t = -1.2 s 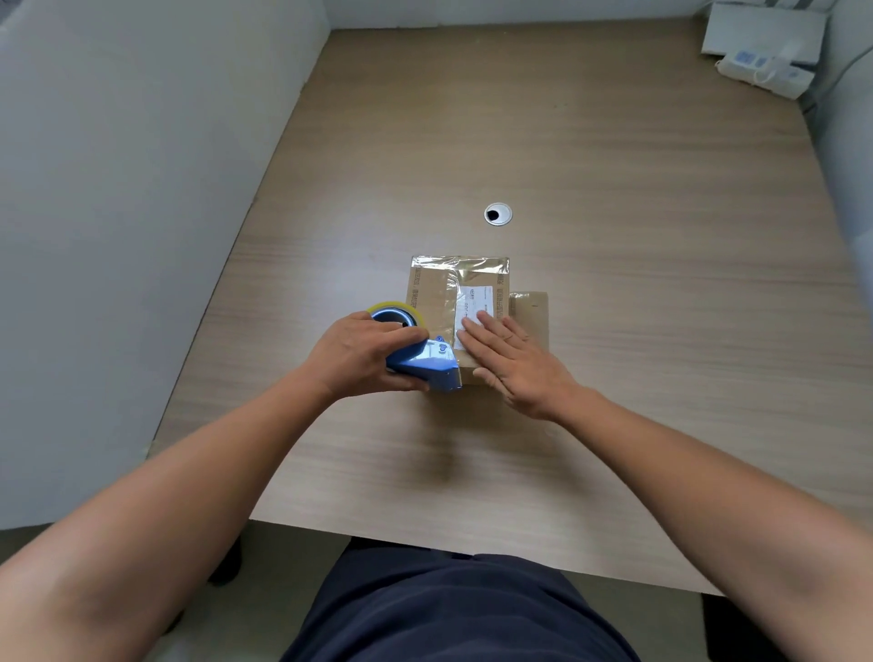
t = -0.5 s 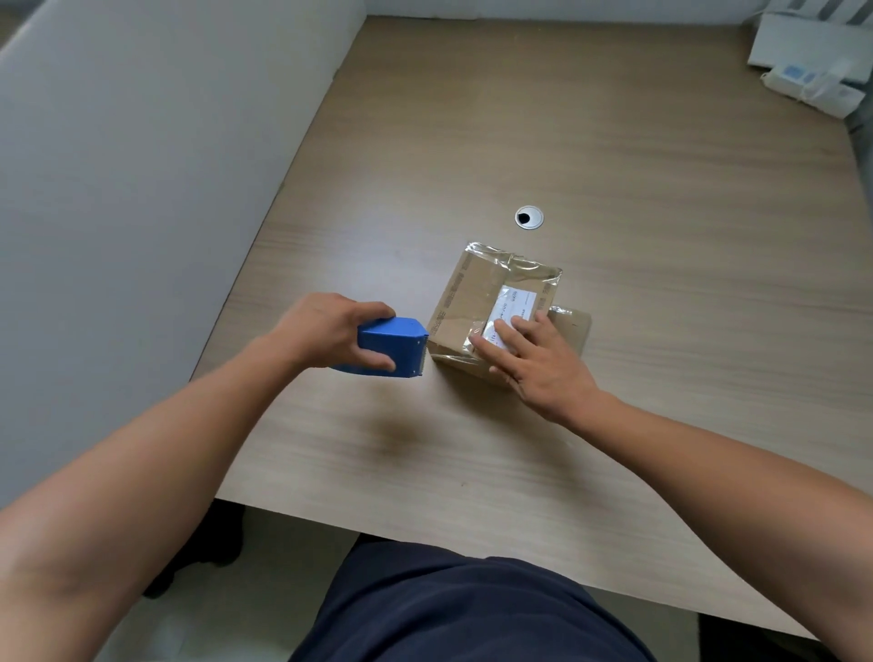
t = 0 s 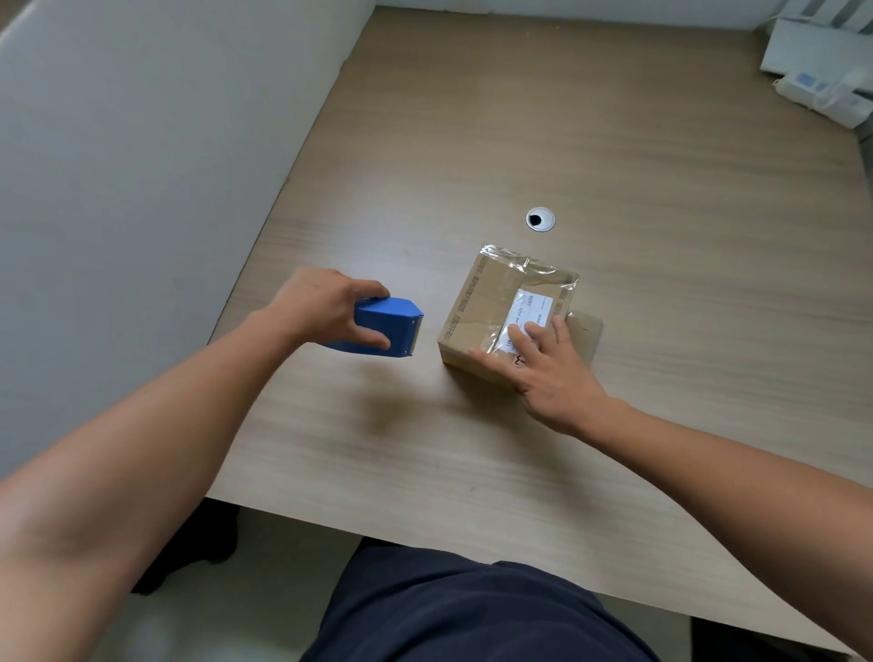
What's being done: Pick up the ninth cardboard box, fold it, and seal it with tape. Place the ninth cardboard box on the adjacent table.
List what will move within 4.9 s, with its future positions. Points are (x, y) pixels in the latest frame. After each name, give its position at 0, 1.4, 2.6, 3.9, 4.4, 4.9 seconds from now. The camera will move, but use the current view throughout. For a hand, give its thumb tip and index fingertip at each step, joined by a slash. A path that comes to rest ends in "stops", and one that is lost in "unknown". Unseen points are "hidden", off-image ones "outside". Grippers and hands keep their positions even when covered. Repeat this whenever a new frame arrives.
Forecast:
small brown cardboard box: (511, 314) (504, 310) (474, 304) (476, 315) (476, 302) (495, 298)
blue tape dispenser with tape roll: (374, 328) (402, 315) (345, 306) (346, 347) stops
left hand: (388, 336)/(383, 293) (406, 321)/(403, 292) (367, 306)/(343, 293) (433, 342)/(408, 319) (409, 310)/(424, 301) (449, 284)/(408, 306)
right hand: (516, 369)/(485, 337) (438, 338)/(465, 294) (416, 340)/(443, 293) (490, 352)/(530, 326) (495, 328)/(516, 307) (536, 336)/(550, 300)

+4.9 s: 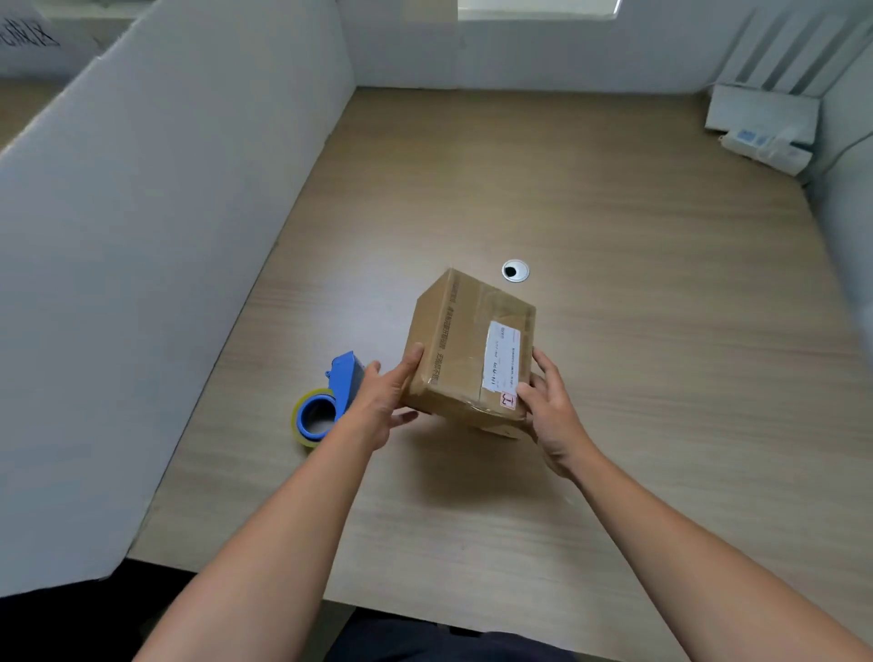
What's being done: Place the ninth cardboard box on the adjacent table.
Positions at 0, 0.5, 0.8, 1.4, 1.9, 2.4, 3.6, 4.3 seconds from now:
small brown cardboard box: (472, 351) (485, 333) (499, 361) (505, 396) (517, 416) (509, 435) (491, 408) outside
left hand: (424, 342)/(389, 361) (430, 325)/(452, 340) (470, 347)/(454, 335) (535, 385)/(552, 373) (516, 472)/(507, 416) (508, 513)/(469, 390) (467, 428)/(436, 366) outside
right hand: (513, 386)/(525, 350) (530, 352)/(533, 338) (529, 392)/(529, 359) (560, 376)/(561, 356) (588, 404)/(618, 347) (552, 436)/(541, 401) (534, 447)/(589, 402) outside

